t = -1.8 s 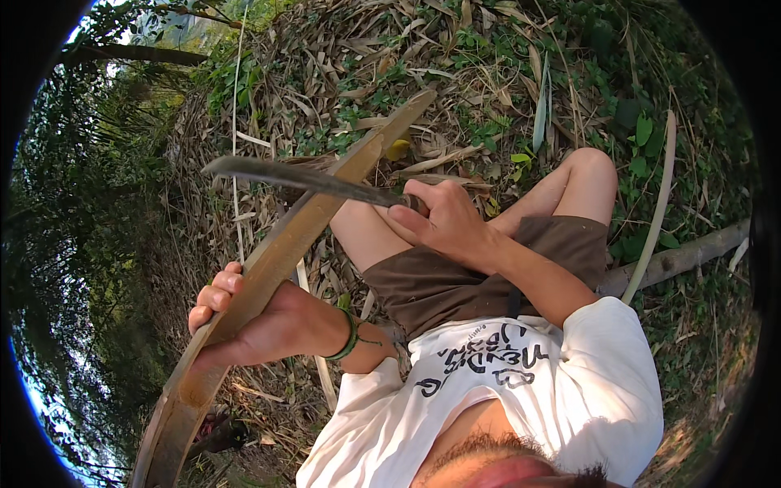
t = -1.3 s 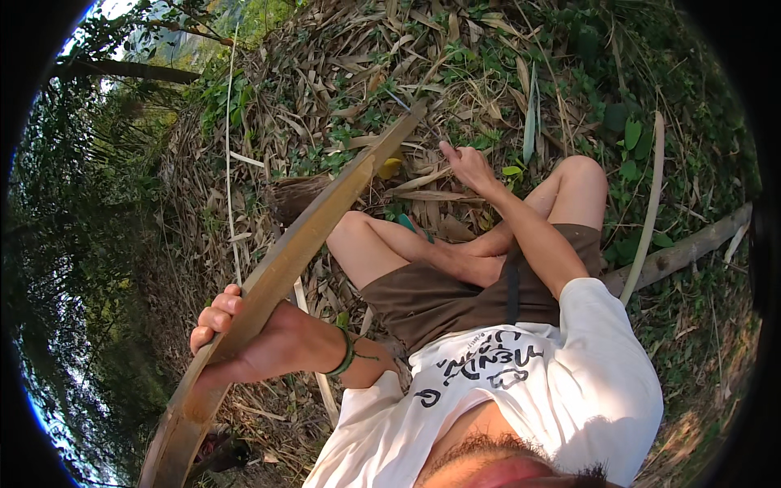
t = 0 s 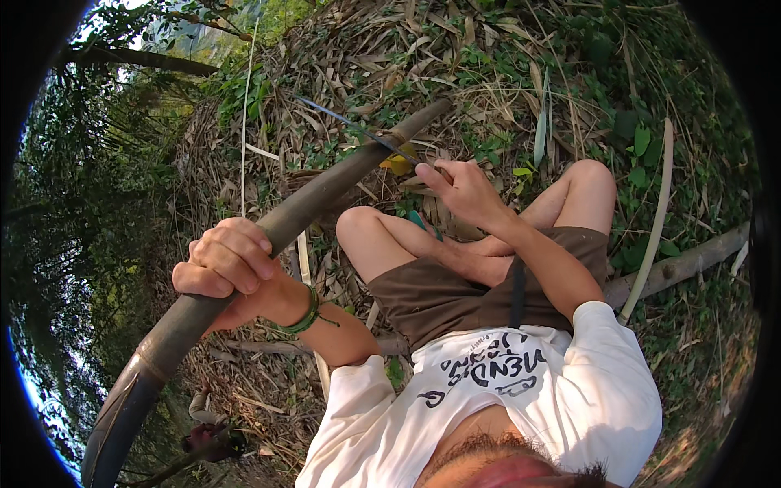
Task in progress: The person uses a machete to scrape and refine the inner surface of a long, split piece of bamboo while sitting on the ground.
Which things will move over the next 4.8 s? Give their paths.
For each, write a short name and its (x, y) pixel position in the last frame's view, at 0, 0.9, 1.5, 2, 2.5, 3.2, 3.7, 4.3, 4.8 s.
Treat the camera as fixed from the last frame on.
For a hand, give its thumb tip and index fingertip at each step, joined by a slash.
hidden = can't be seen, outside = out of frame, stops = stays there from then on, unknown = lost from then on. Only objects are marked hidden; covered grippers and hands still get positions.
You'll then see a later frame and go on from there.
long split bamboo piece: (287, 220) (299, 235) (305, 235) (316, 230) (328, 235) (311, 226) (233, 165) (187, 145) (180, 125)
machete: (372, 137) (381, 166) (389, 159) (435, 131) (384, 149) (392, 159) (451, 134) (437, 132) (413, 32)
left hand: (185, 344)/(220, 291) (209, 366)/(238, 310) (230, 351)/(248, 317) (251, 335)/(258, 310) (255, 323)/(269, 327) (213, 359)/(241, 303) (119, 257)/(142, 182) (101, 269)/(118, 150) (94, 241)/(160, 131)
right hand: (421, 169)/(445, 187) (437, 196)/(450, 209) (440, 199)/(449, 209) (455, 168)/(465, 190) (436, 181)/(448, 198) (440, 196)/(448, 202) (477, 169)/(480, 202) (468, 173)/(471, 209) (455, 79)/(407, 157)

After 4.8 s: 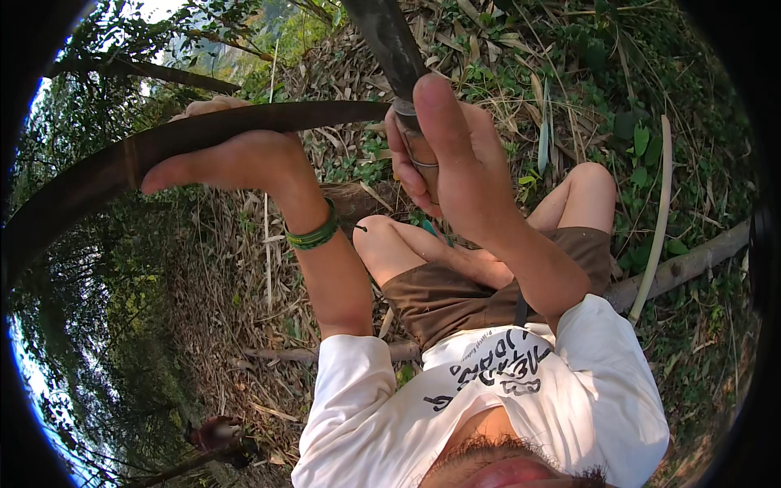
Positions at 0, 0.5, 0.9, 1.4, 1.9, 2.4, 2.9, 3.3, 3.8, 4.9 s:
long split bamboo piece: (226, 123) (241, 147) (252, 155) (179, 140) hidden hidden hidden hidden hidden hidden
machete: (397, 55) (323, 136) (349, 109) (384, 113) (393, 96) (408, 92) (399, 105) (429, 111) (446, 127) (467, 130)
left hand: (146, 204)/(208, 127) (147, 246)/(193, 152) (163, 260)/(210, 160) (166, 266)/(187, 154) (196, 169)/(234, 87) (219, 126)/(260, 61) (209, 127)/(253, 60) (210, 123)/(258, 60) (209, 130)/(258, 67) (216, 105)/(265, 56)
right hand: (424, 86)/(402, 151) (373, 178)/(398, 198) (394, 159)/(414, 194) (395, 119)/(424, 160) (400, 99)/(423, 136) (416, 98)/(432, 134) (406, 109)/(428, 146) (438, 122)/(452, 145) (456, 131)/(476, 155) (474, 144)/(487, 154)

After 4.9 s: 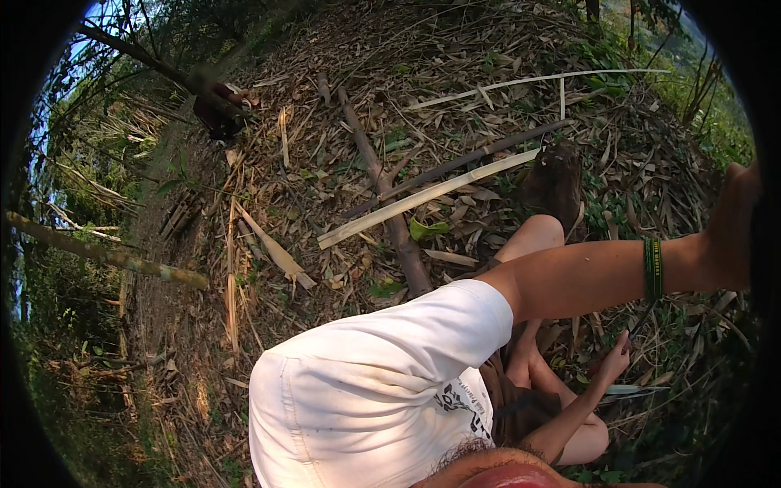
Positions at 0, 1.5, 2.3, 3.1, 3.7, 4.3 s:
long split bamboo piece: hidden hidden (721, 186) (634, 214) (656, 183) (661, 193)
machete: (639, 321) (663, 315) (626, 328) (618, 297) (647, 275) (641, 289)
right hand: (629, 331)/(618, 339) (649, 321)/(636, 327) (615, 344)/(605, 364) (600, 331)/(597, 343) (617, 310)/(603, 325) (620, 322)/(598, 334)

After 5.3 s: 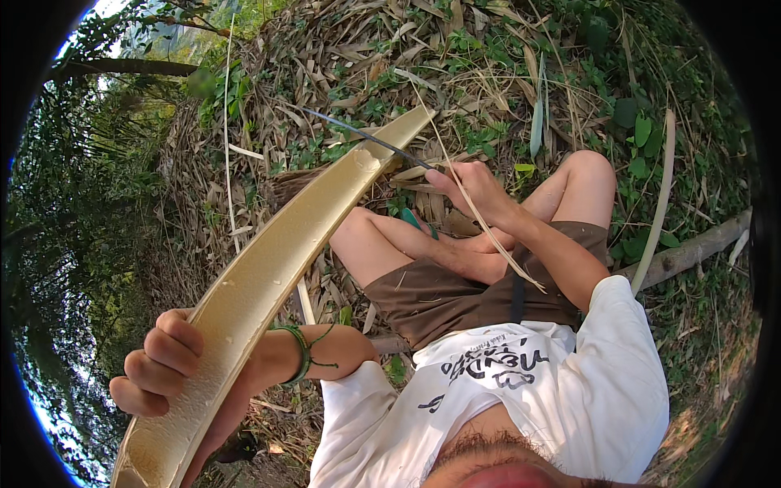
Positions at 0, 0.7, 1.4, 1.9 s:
long split bamboo piece: (262, 278) (161, 133) (173, 261) (223, 281)
machete: (388, 146) (437, 88) (339, 152) (358, 140)
left hand: outside/(164, 408) (39, 270)/(83, 189) (130, 408)/(112, 293) (193, 463)/(143, 353)
right hand: (430, 176)/(450, 189) (462, 127)/(461, 158) (408, 203)/(435, 214) (419, 182)/(445, 202)

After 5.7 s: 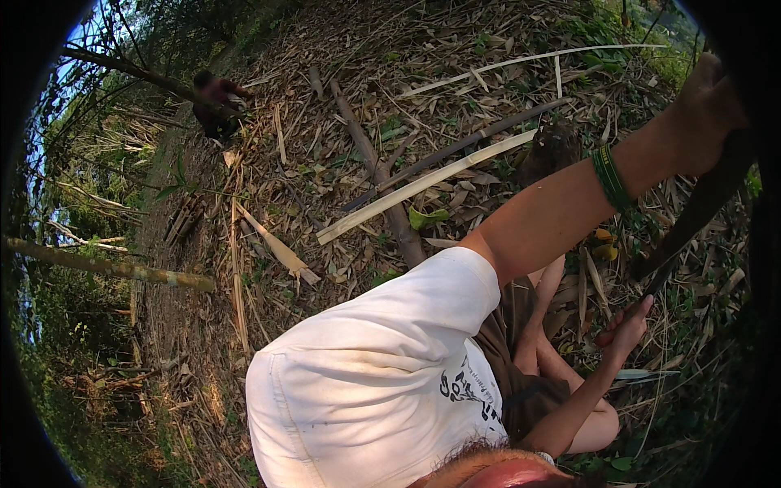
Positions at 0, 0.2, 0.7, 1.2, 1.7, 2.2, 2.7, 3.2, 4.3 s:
long split bamboo piece: hidden hidden (720, 156) (711, 174) (700, 182) (706, 171) (636, 133) (490, 155) (534, 237)
machete: hidden (658, 280) (655, 280) (654, 281) (661, 272) (657, 279) (653, 259) (634, 266) (620, 261)

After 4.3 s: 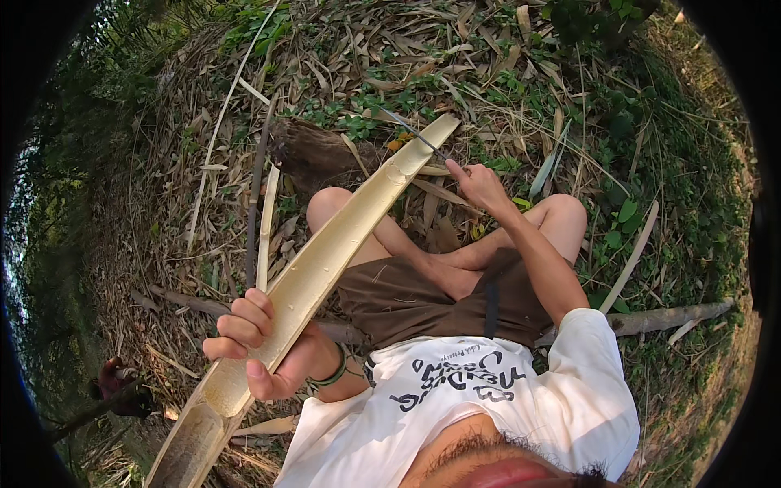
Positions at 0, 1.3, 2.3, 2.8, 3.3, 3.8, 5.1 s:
long split bamboo piece: (311, 274) (370, 270) (347, 262) (350, 284) (342, 298) (368, 307) (370, 277)
machete: (426, 143) (417, 187) (461, 139) (421, 169) (373, 249) (380, 252) (421, 178)
left hand: (255, 364)/(242, 351) (286, 460)/(265, 432) (251, 432)/(237, 403) (281, 446)/(251, 415) (286, 435)/(254, 414) (326, 464)/(290, 440) (299, 442)/(263, 420)
right hand: (452, 165)/(466, 188) (456, 194)/(473, 213) (475, 150)/(493, 176) (459, 210)/(469, 234) (429, 276)/(458, 274) (449, 273)/(466, 273) (455, 202)/(470, 218)

